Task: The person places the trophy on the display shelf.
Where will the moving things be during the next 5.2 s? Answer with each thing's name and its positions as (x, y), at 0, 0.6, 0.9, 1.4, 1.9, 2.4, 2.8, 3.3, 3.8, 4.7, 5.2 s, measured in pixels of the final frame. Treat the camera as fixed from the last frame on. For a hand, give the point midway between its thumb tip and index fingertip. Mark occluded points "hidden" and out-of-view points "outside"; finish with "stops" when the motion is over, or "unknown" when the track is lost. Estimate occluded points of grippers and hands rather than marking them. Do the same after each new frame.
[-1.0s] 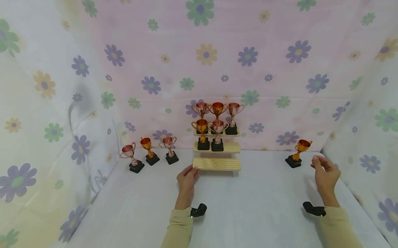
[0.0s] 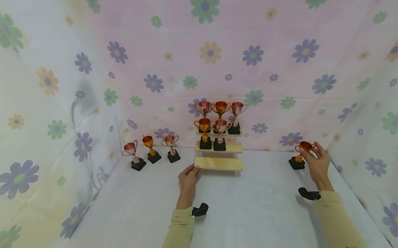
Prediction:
gold trophy cup with black base: (301, 155) (294, 158) (286, 159) (273, 162) (259, 151) (242, 137) (238, 136) stops
left hand: (193, 165) (193, 165) (193, 165) (193, 165) (193, 165) (193, 165) (193, 165) (193, 165) (193, 165) (188, 164) (144, 165)
right hand: (304, 145) (293, 148) (287, 150) (273, 153) (260, 142) (242, 129) (235, 127) (234, 125) (234, 126) (243, 149) (237, 165)

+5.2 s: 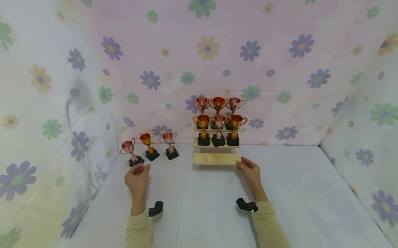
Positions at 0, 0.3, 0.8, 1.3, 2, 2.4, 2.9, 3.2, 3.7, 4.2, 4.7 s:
rose-gold trophy cup with black base: (132, 154) (132, 154) (132, 155) (132, 154) (131, 158) (141, 162) (168, 161) (187, 158) (213, 150) (228, 150) (233, 149)
left hand: (143, 163) (122, 158) (122, 148) (124, 146) (123, 151) (132, 155) (162, 154) (181, 151) (210, 144) (226, 142) (232, 140)

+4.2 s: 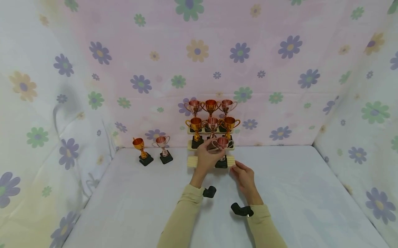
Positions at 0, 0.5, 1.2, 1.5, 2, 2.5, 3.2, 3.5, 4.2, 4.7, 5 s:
gold trophy cup with black base: (142, 152) (142, 152) (142, 152) (142, 152) (142, 152) (142, 152) (142, 152) (143, 152) (143, 154) (141, 160) (144, 163)
left hand: (219, 144) (225, 142) (226, 142) (217, 149) (183, 167) (135, 160) (128, 146) (131, 146) (134, 144) (137, 150) (141, 151)

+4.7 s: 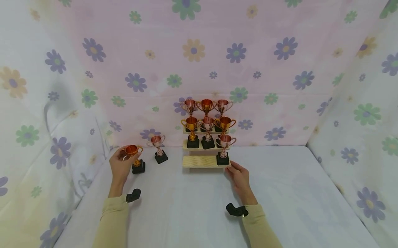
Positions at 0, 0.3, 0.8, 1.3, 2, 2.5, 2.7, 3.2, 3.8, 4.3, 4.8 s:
gold trophy cup with black base: (136, 159) (138, 162) (153, 163) (185, 161) (206, 153) stops
left hand: (131, 150) (136, 151) (152, 153) (183, 152) (204, 143) (207, 141) (207, 140) (208, 140) (181, 152) (148, 151) (153, 142)

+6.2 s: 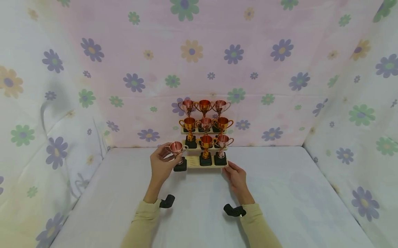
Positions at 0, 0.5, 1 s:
rose-gold trophy cup with black base: (178, 156) (191, 153) (190, 151)
left hand: (174, 150) (187, 145) (187, 143)

